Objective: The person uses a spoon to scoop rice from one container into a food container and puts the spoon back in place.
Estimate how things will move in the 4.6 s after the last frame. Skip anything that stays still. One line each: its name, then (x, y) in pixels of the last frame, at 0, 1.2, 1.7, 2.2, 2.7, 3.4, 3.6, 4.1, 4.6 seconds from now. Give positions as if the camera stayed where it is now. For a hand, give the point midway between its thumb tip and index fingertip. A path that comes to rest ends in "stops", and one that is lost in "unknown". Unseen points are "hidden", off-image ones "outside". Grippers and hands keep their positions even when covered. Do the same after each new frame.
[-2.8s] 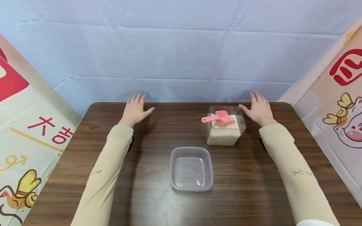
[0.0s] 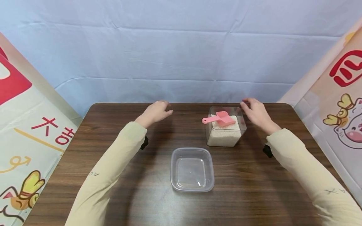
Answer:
left hand: (176, 109) (187, 111) (192, 112) (196, 113) (199, 113) (200, 114) (201, 114) (205, 114) (208, 115)
right hand: (246, 102) (245, 102) (245, 103) (243, 106) (240, 110) (236, 116) (236, 117) stops

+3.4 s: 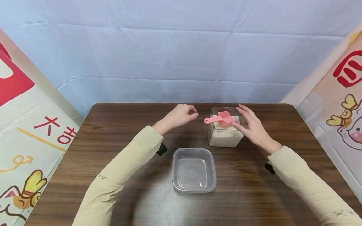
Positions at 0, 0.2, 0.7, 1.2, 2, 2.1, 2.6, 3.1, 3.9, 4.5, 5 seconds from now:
left hand: (202, 114) (203, 114) (207, 114) (209, 115) (211, 116) (211, 116) (212, 116) (213, 117) (214, 120) (216, 120) (218, 120)

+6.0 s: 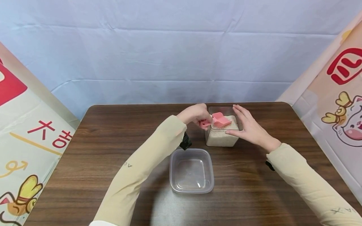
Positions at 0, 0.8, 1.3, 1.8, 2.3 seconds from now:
left hand: (215, 124) (217, 122) (217, 117) (217, 115) (216, 113)

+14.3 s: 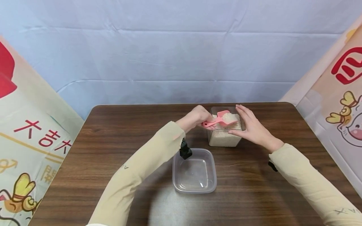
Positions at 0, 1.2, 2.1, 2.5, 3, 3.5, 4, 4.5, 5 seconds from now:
left hand: (219, 121) (217, 121) (214, 122) (213, 120) (213, 121) (212, 122) (212, 122) (212, 123) (212, 126)

